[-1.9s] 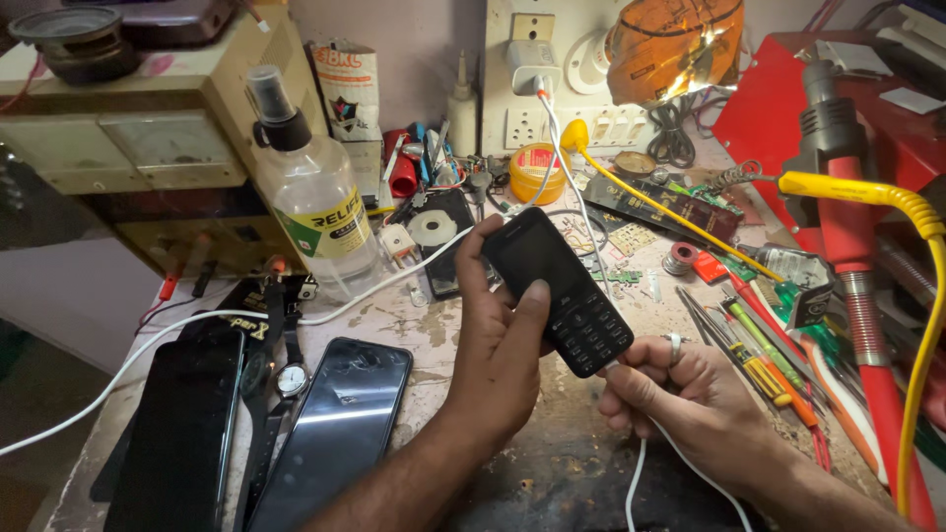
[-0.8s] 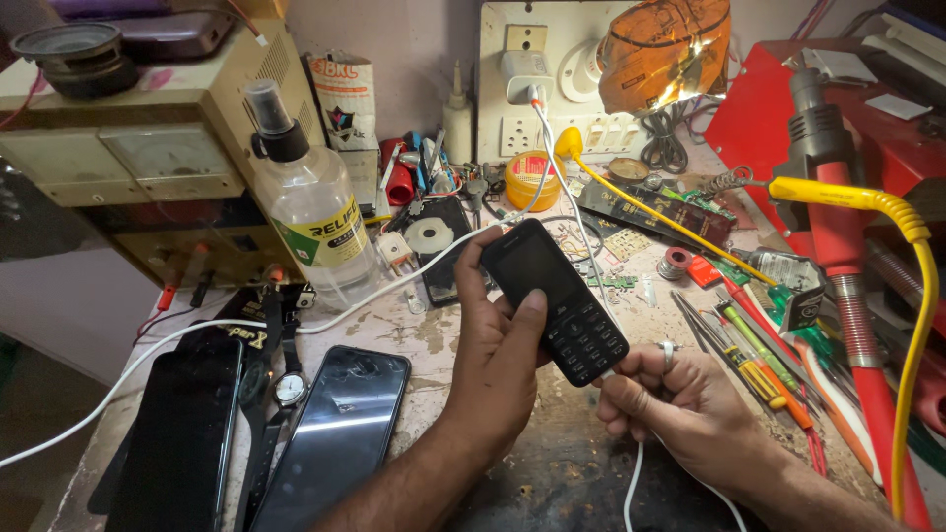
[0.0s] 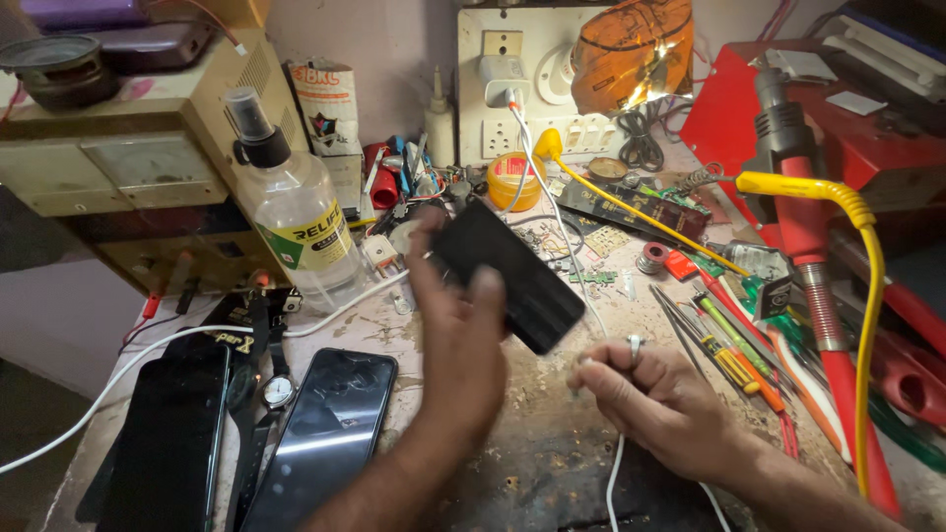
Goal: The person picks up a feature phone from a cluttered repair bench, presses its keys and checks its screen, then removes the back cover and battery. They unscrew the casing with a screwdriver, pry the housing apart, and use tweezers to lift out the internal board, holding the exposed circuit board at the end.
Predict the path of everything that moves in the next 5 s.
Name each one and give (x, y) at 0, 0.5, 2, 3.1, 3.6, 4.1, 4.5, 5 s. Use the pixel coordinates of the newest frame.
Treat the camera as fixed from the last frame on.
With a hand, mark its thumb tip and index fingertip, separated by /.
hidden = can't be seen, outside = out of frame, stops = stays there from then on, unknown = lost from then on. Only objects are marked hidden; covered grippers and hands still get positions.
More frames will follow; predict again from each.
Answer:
black feature phone: (510, 278) (465, 275) (587, 336) (635, 402) (640, 400) (561, 312) (600, 359) (621, 369)
white charging cable: (578, 273) (526, 207) (494, 333) stops
phone back cover: hidden hidden (606, 343) hidden (674, 416) (652, 345) (673, 387) (610, 321)
left hand: (486, 262)/(424, 201) (450, 253)/(411, 191) (621, 411)/(614, 295) (652, 487)/(637, 381) (662, 478)/(625, 367) (569, 312)/(590, 293) (550, 317)/(626, 349) (600, 365)/(637, 374)
right hand: (585, 377)/(571, 396) (560, 511)/(566, 478) (636, 410)/(619, 344) (692, 378)/(682, 342) (704, 374)/(701, 330) (703, 394)/(710, 380) (634, 416)/(665, 348) (642, 386)/(650, 331)

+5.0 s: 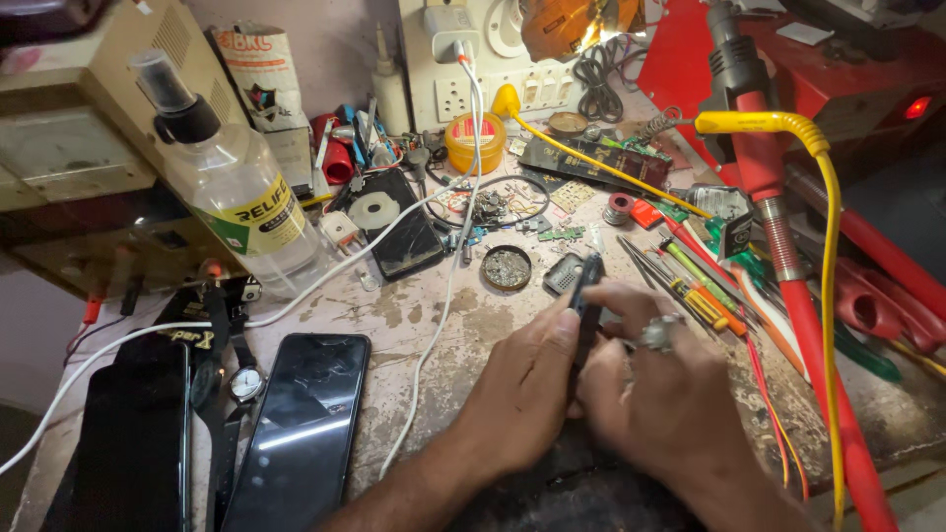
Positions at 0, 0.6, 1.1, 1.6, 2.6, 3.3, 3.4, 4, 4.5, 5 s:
black feature phone: (585, 318) (577, 310) (565, 336) (548, 329) (588, 343) (585, 331) (586, 333) (564, 336) (552, 318) (564, 331)
black phone battery: hidden hidden (625, 294) (629, 317) hidden hidden hidden hidden (625, 307) (625, 307)
left hand: (564, 315)/(601, 321) (567, 314)/(594, 312) (559, 327)/(583, 326) (534, 327)/(550, 317) (568, 333)/(580, 319) (569, 335)/(574, 314) (571, 340)/(574, 311) (553, 323)/(561, 278) (539, 332)/(549, 291) (537, 328)/(547, 303)
right hand: (606, 332)/(610, 278) (576, 369)/(594, 283) (671, 266)/(661, 230) (650, 316)/(660, 293) (607, 328)/(612, 290) (601, 322)/(582, 293) (605, 323)/(588, 292) (571, 338)/(574, 279) (558, 359)/(549, 307) (566, 365)/(564, 343)

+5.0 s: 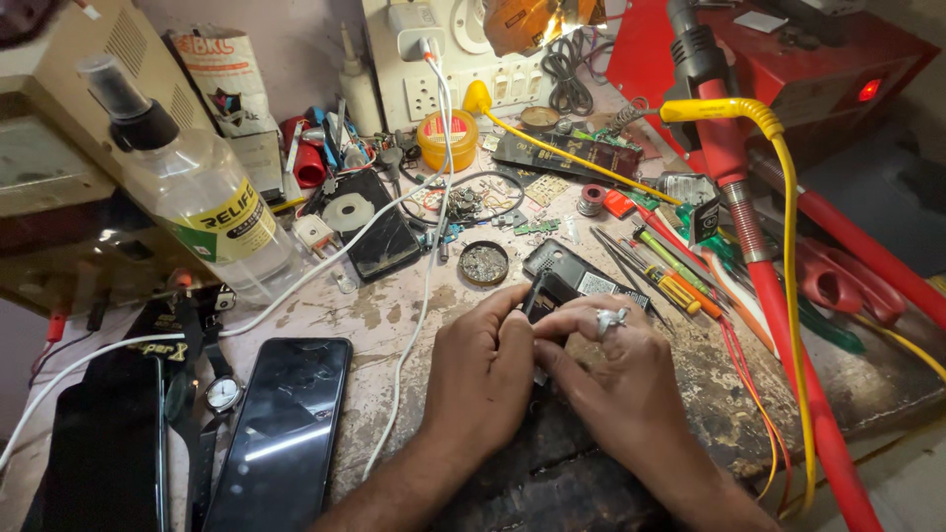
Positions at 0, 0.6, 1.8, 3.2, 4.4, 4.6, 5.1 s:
black feature phone: (541, 318) (528, 365) (500, 352) (487, 335) (493, 341) stops
green precision screwdriver: (673, 263) hidden (633, 189) (540, 252) (532, 248) (536, 252) (543, 255)
left hand: (514, 316)/(524, 292) (533, 350)/(542, 326) (503, 399)/(506, 313) (494, 370)/(501, 306) (500, 372)/(505, 311) stops
right hand: (545, 351)/(542, 330) (569, 264)/(571, 256) (642, 212)/(657, 145) (559, 293)/(562, 238) (541, 294)/(542, 217) (556, 294)/(547, 235) (568, 293)/(560, 222)

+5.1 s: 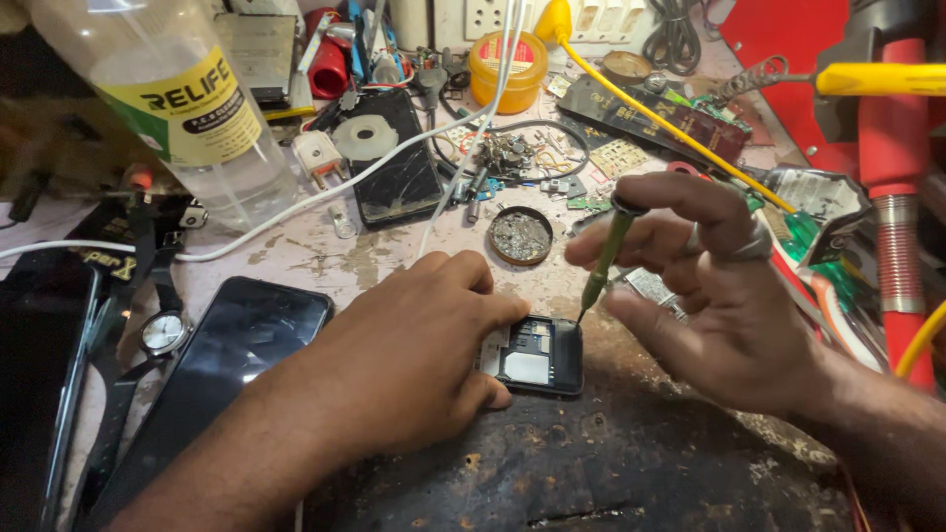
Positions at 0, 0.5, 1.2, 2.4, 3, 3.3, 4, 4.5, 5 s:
black feature phone: (506, 353) (510, 335) (508, 338) (506, 338) (504, 339) (505, 340) (552, 351) (562, 367) (561, 368)
green precision screwdriver: (605, 260) (629, 282) (618, 313) (630, 316) (617, 302) (625, 307) (643, 252) (628, 282) (622, 345)
left hand: (503, 400)/(524, 320) (512, 388)/(525, 298) (508, 395)/(520, 299) (514, 403)/(518, 301) (503, 409)/(516, 295) (507, 406)/(521, 295) (551, 421)/(544, 311) (553, 453)/(554, 321) (522, 442)/(525, 328)
right hand: (616, 313)/(634, 210) (633, 325)/(673, 222) (621, 359)/(634, 278) (621, 343)/(650, 266) (640, 346)/(655, 250) (625, 348)/(658, 251) (638, 280)/(689, 192) (625, 314)/(669, 218) (617, 380)/(649, 291)

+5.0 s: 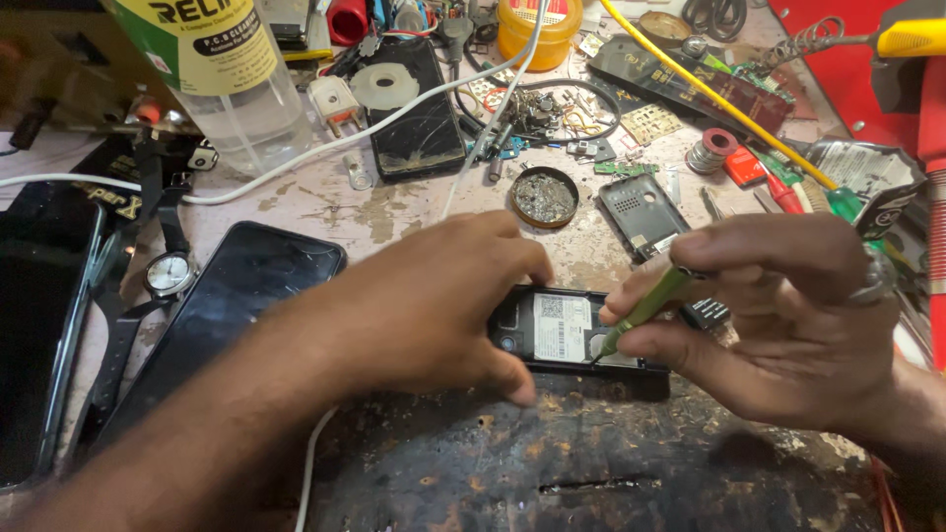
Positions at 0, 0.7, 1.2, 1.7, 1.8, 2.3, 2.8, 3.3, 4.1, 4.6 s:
black feature phone: (576, 331) (624, 359) (625, 365) (618, 363) (622, 363) (633, 370) (622, 361) (612, 364) stops
green precision screwdriver: (650, 303) (631, 230) (581, 236) (585, 234) (580, 250) (579, 258) (585, 250) (576, 249) (561, 226) (578, 226)
left hand: (532, 404)/(539, 289) (527, 419)/(525, 301) (537, 409)/(526, 309) (537, 410)/(526, 307) (523, 411)/(511, 323) (544, 417)/(535, 307) (540, 420)/(531, 303) (532, 412)/(521, 304) (522, 394)/(524, 289) (521, 417)/(523, 297)
right hand: (639, 343)/(688, 240) (631, 259)/(702, 154) (556, 307)/(611, 171) (561, 279)/(606, 169) (580, 276)/(606, 187) (582, 279)/(609, 180) (578, 291)/(628, 191) (564, 288)/(608, 182) (560, 260)/(598, 147) (577, 267)/(637, 150)

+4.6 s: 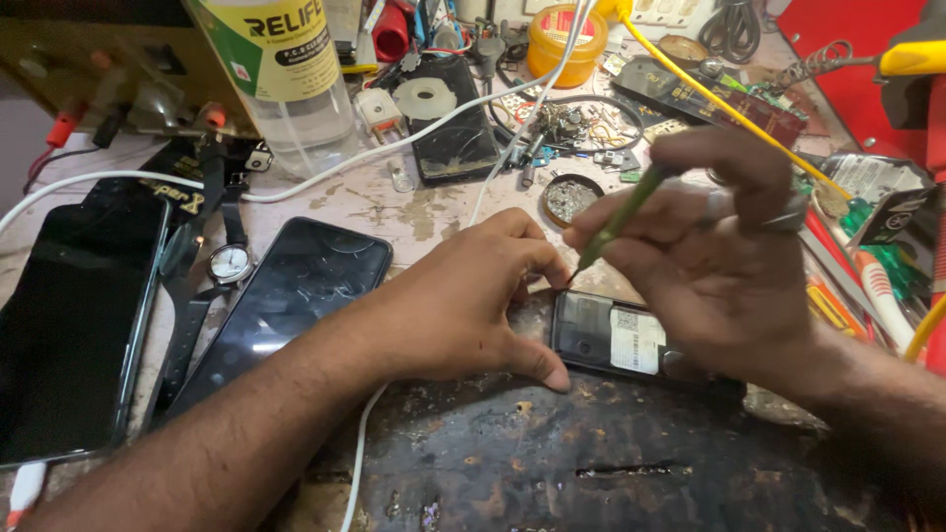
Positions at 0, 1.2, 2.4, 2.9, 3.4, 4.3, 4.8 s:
black feature phone: (641, 343) (637, 332) (623, 347) (624, 353) (624, 355) (635, 346) (609, 290)
green precision screwdriver: (621, 216) (604, 309) (597, 305) (618, 310) (611, 307) (747, 171) (676, 257)
left hand: (563, 392)/(560, 286) (555, 389)/(564, 293) (542, 395)/(556, 309) (549, 385)/(558, 344) (554, 395)/(553, 339) (553, 371)/(563, 308) (548, 261)/(547, 243)
right hand: (617, 254)/(677, 147) (581, 350)/(635, 257) (607, 340)/(617, 271) (627, 341)/(654, 279) (617, 338)/(631, 256) (736, 229)/(788, 80) (648, 309)/(676, 270)

